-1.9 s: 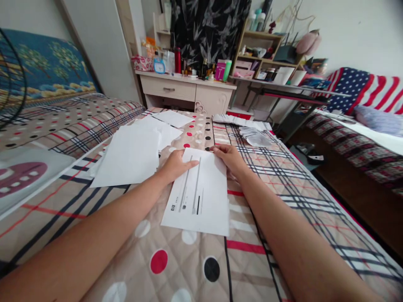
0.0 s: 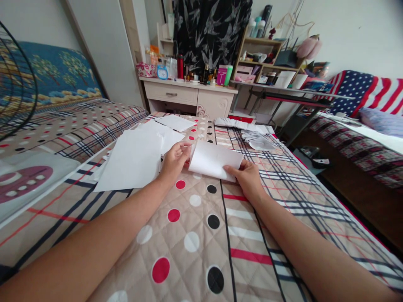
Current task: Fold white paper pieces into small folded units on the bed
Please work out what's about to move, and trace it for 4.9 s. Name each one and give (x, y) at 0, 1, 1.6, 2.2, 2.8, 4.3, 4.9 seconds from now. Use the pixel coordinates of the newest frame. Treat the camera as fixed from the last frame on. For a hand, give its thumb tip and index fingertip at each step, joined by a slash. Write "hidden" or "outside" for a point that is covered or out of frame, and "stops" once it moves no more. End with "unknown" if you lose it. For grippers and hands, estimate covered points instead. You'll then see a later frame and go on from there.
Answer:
white printed paper sheet: (214, 161) (210, 171) (212, 170) (211, 169) (212, 169) stops
left hand: (192, 147)/(191, 146) (196, 154)/(193, 155) stops
right hand: (224, 167)/(228, 164) (225, 163)/(226, 166) (230, 162)/(237, 163) (234, 158)/(235, 160) (233, 160)/(237, 160) (237, 158)/(243, 162) (237, 158)/(243, 162)

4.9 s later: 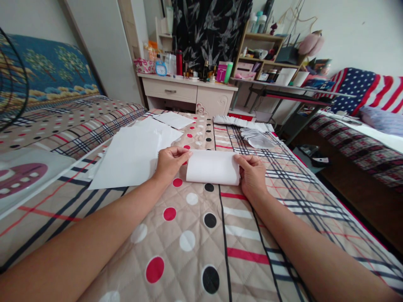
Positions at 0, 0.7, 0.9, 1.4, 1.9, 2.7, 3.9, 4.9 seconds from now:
white printed paper sheet: (213, 167) (213, 168) (213, 168) (212, 174) (211, 176) stops
left hand: (194, 153)/(190, 153) (193, 153)/(189, 154) (194, 154)/(189, 155) (189, 161)/(188, 156) (189, 167)/(194, 165) (194, 165)/(194, 169) (195, 172)/(198, 173) (201, 173)/(199, 169)
right hand: (235, 156)/(241, 160) (235, 156)/(240, 160) (235, 156)/(241, 161) (229, 163)/(237, 161) (229, 169)/(229, 168) (229, 169)/(220, 172) (221, 171)/(216, 169) (216, 167)/(214, 162)

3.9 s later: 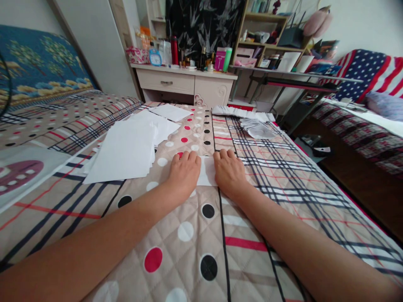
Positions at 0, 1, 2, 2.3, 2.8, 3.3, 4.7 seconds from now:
white printed paper sheet: (208, 171) (208, 171) (208, 169) (208, 170) (209, 170) (217, 145) (208, 135)
left hand: (193, 165)/(196, 165) (200, 165)/(197, 162) (230, 199)/(217, 164) (209, 169)/(198, 150) (206, 166)/(200, 152) (206, 150)/(204, 153) (208, 155)/(205, 156)
right hand: (220, 162)/(215, 161) (215, 158)/(212, 154) (216, 161)/(218, 148) (214, 161)/(218, 148) (215, 160)/(216, 148) (232, 141)/(236, 143) (207, 152)/(212, 161)

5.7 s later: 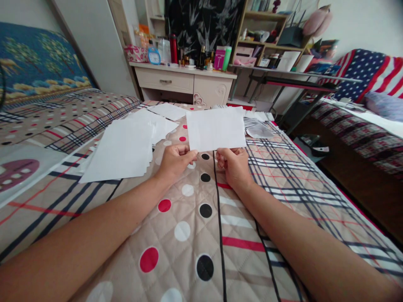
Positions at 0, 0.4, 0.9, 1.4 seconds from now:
white printed paper sheet: (216, 129) (228, 139) (201, 147) (192, 141)
left hand: (198, 152)/(196, 159) (195, 148)/(195, 154) (205, 150)/(200, 156) (196, 146)/(188, 151)
right hand: (218, 151)/(220, 159) (229, 144)/(231, 151) (206, 157)/(209, 165) (230, 141)/(230, 146)

